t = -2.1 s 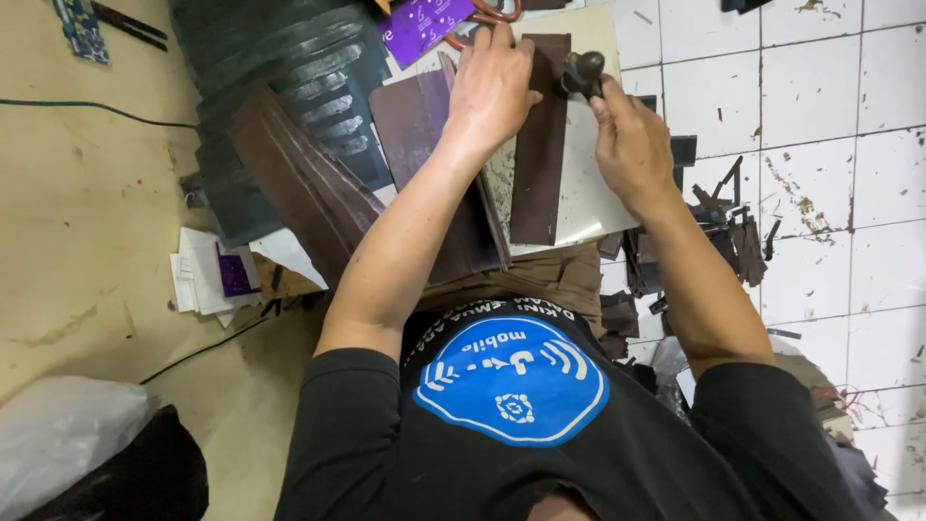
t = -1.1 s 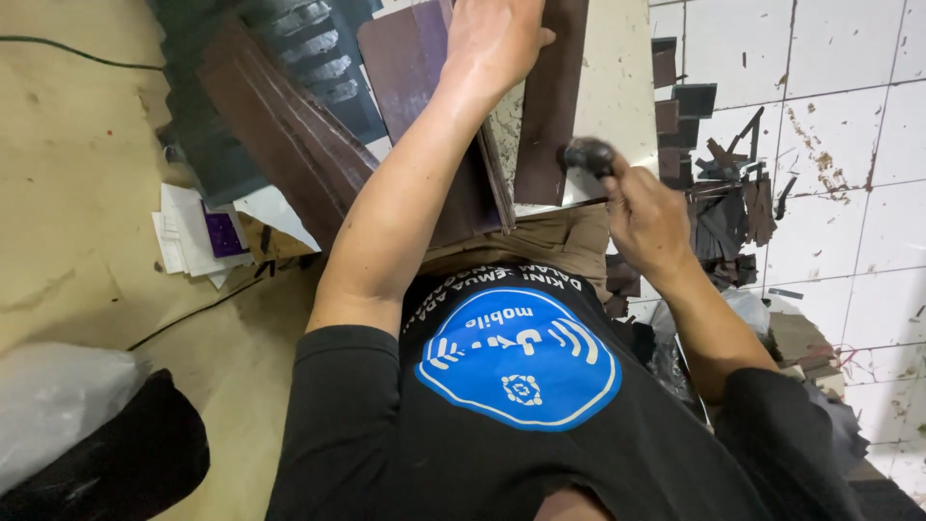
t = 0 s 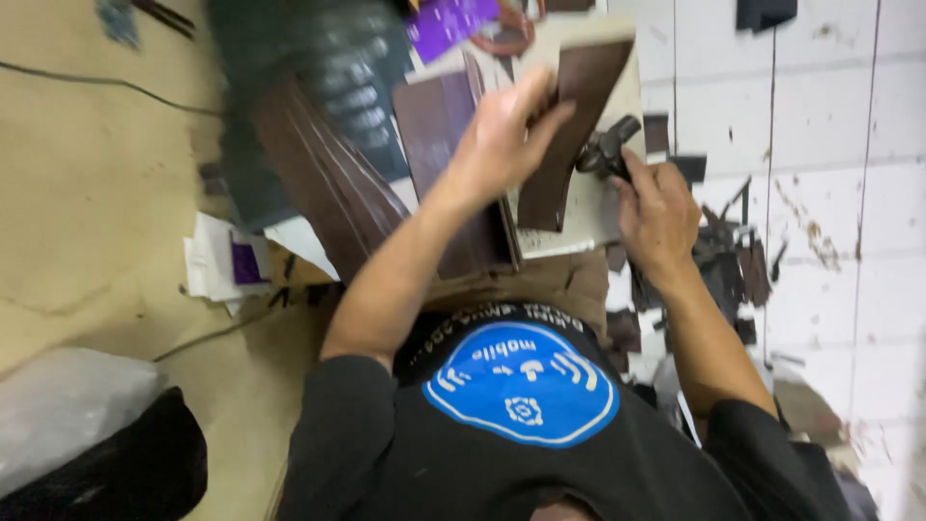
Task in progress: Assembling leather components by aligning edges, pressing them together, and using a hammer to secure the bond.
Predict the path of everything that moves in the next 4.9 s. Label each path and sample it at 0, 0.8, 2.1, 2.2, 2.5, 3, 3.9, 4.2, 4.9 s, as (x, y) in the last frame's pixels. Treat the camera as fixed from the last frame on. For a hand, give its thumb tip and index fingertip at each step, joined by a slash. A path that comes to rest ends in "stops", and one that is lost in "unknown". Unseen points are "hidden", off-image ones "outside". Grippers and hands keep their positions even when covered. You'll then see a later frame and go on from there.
ball-peen hammer: (615, 156) (602, 172) stops
brown hinged folding board: (441, 145) (454, 178) (453, 173) (456, 171) (473, 165) (474, 157) (496, 155) stops
brown leather strip: (572, 133) (645, 121) (404, 30) (404, 30) (404, 30) (404, 30) (404, 30) hidden hidden
brown leather strip: (310, 188) (310, 188) (328, 203) (329, 200) (328, 198) (359, 228) (467, 168) stops
left hand: (570, 110)/(555, 102) (501, 129)/(464, 74) (303, 137)/(254, 135) (304, 135)/(257, 133) (291, 132)/(261, 134) (347, 228)/(336, 199) (463, 123)/(446, 83) (468, 128)/(451, 89) (469, 123)/(450, 81)
right hand: (617, 178)/(625, 155) (631, 96)/(645, 47) (447, 223)/(464, 148) (462, 215)/(472, 145) (511, 184)/(514, 137) (514, 179)/(517, 136) (496, 211)/(529, 146) (501, 220)/(532, 153) (504, 219)/(530, 151)

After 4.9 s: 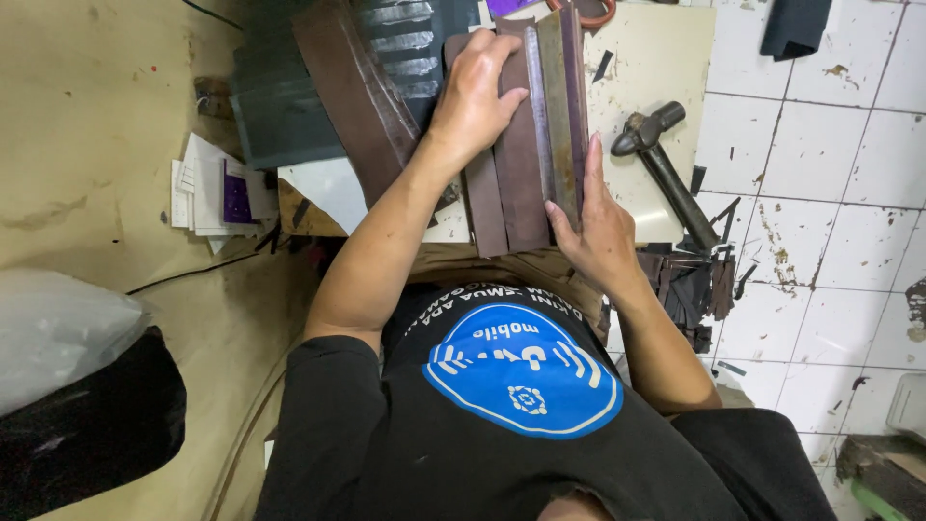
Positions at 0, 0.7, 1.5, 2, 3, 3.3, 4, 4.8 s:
brown hinged folding board: (556, 133) (555, 134) (558, 139) (555, 140) (538, 133) (524, 126) (497, 87) (558, 130)
brown leather strip: (521, 142) (521, 142) (520, 155) (525, 159) (516, 142) (508, 140) (486, 57) (522, 142)
left hand: (527, 93)/(518, 42) (530, 95)/(522, 39) (533, 109)/(515, 73) (545, 223)/(528, 80) (538, 232)/(527, 77) (534, 227)/(529, 82) (619, 162)/(601, 72) (500, 108)/(482, 80)
right hand: (550, 205)/(597, 139) (550, 206)/(594, 139) (550, 213)/(589, 147) (552, 221)/(586, 158) (603, 132)/(551, 84) (551, 146)/(537, 85) (482, 169)/(513, 101) (571, 170)/(593, 117)

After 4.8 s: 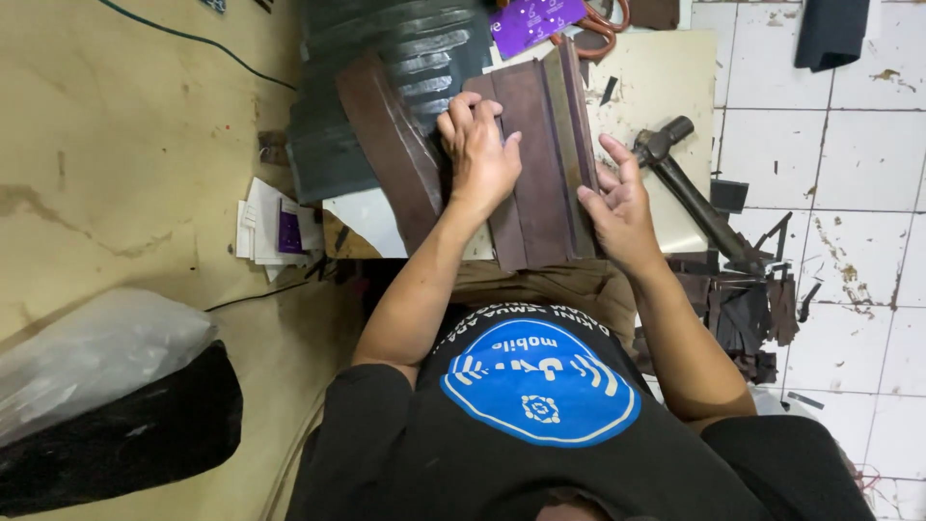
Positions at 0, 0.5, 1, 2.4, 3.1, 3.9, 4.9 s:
ball-peen hammer: (689, 191) (689, 191) (691, 157) (681, 109) (632, 194) (613, 242) (687, 117)
brown hinged folding board: (567, 152) (511, 97) (490, 156) stops
brown leather strip: (538, 166) (624, 96) (637, 148) (631, 143) (618, 153) (614, 156) (729, 135)
left hand: (517, 138)/(498, 115) (560, 153)/(551, 136) (610, 110)/(640, 84) (619, 125)/(622, 84) (615, 137)/(620, 89) (614, 130)/(616, 100) (627, 186)/(639, 127)
right hand: (581, 187)/(598, 138) (553, 204)/(560, 203) (685, 165)/(702, 144) (694, 122)/(689, 122) (649, 205)/(646, 193) (629, 252)/(622, 234) (671, 167)/(659, 139)

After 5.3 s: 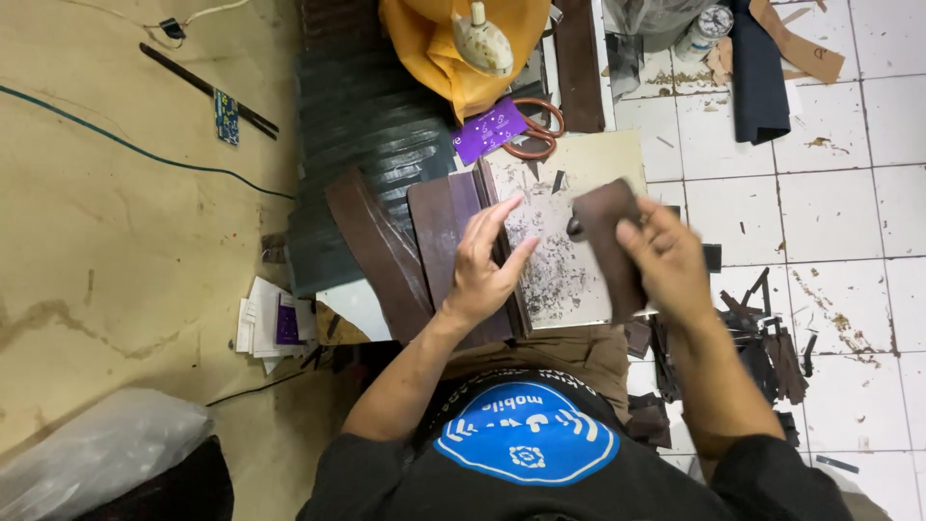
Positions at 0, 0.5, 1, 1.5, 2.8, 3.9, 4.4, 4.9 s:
brown hinged folding board: (451, 249) (462, 250) (452, 256) (462, 259) (496, 235) stops
brown leather strip: (613, 246) (571, 66) (552, 75) (513, 134) stops
brown leather strip: (375, 256) (375, 256) (375, 256) (382, 262) (484, 252) stops
left hand: (536, 240)/(521, 197) (520, 260)/(498, 218) (473, 257)/(458, 225) (358, 220)/(328, 191) (467, 207)/(454, 163) (475, 198)/(465, 177) unknown
right hand: (613, 225)/(620, 198) (587, 61)/(589, 40) (575, 99)/(586, 77) (506, 267)/(510, 231) (526, 258)/(531, 218) (516, 287)/(540, 233) (532, 283)/(543, 240) (517, 301)/(542, 244)

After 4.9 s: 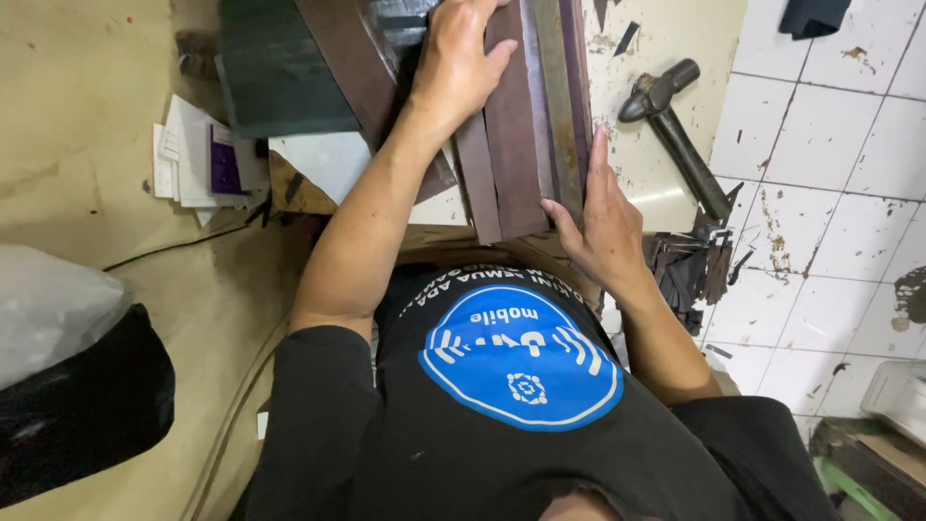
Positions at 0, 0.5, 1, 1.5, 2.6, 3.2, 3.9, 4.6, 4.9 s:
ball-peen hammer: (679, 140) (679, 140) (679, 140) (679, 140) (679, 140) (679, 140) (679, 140) (679, 140) (684, 101)
brown hinged folding board: (557, 109) (556, 109) (556, 111) (557, 107) (528, 103) (482, 34) (571, 103) (580, 116) (559, 84)
brown leather strip: (514, 127) (521, 121) (520, 123) (523, 123) (509, 121) (515, 121) (522, 122) (519, 121) (727, 111)
right hand: (545, 200)/(603, 132) (556, 200)/(602, 130) (556, 200)/(599, 131) (558, 200)/(596, 129) (581, 119)/(542, 51) (495, 137)/(507, 65) (555, 144)/(590, 57) (582, 157)/(601, 107) (667, 134)/(703, 98)

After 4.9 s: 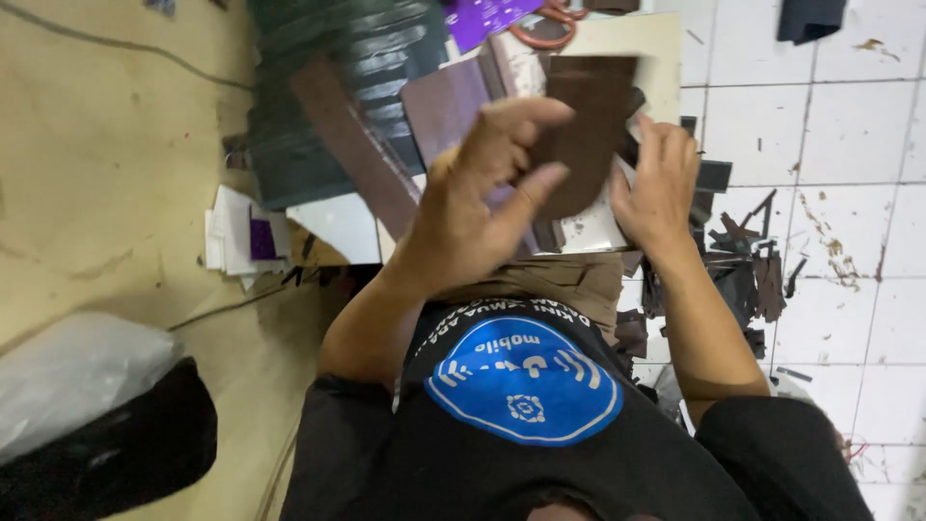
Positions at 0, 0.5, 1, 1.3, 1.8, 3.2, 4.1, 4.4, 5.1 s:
ball-peen hammer: (634, 123) (686, 70) (643, 30) (635, 47) (620, 111) (610, 228) (637, 49) (632, 40) (670, 121)
brown leather strip: (582, 130) (583, 142) (585, 142) (583, 141) (582, 141) (579, 154) (581, 141) (581, 148) (573, 157)
left hand: (554, 169)/(548, 111) (588, 86)/(594, 53) (583, 95)/(580, 76) (585, 100)/(584, 64) (575, 123)/(582, 50) (581, 121)/(588, 67) (578, 124)/(589, 61) (574, 129)/(588, 63) (557, 95)/(560, 79)
right hand: (614, 154)/(638, 119) (693, 92)/(685, 81) (651, 49)/(654, 30) (650, 66)/(647, 50) (640, 129)/(633, 124) (624, 243)/(619, 217) (652, 63)/(648, 58) (644, 51)/(647, 60) (601, 127)/(593, 104)

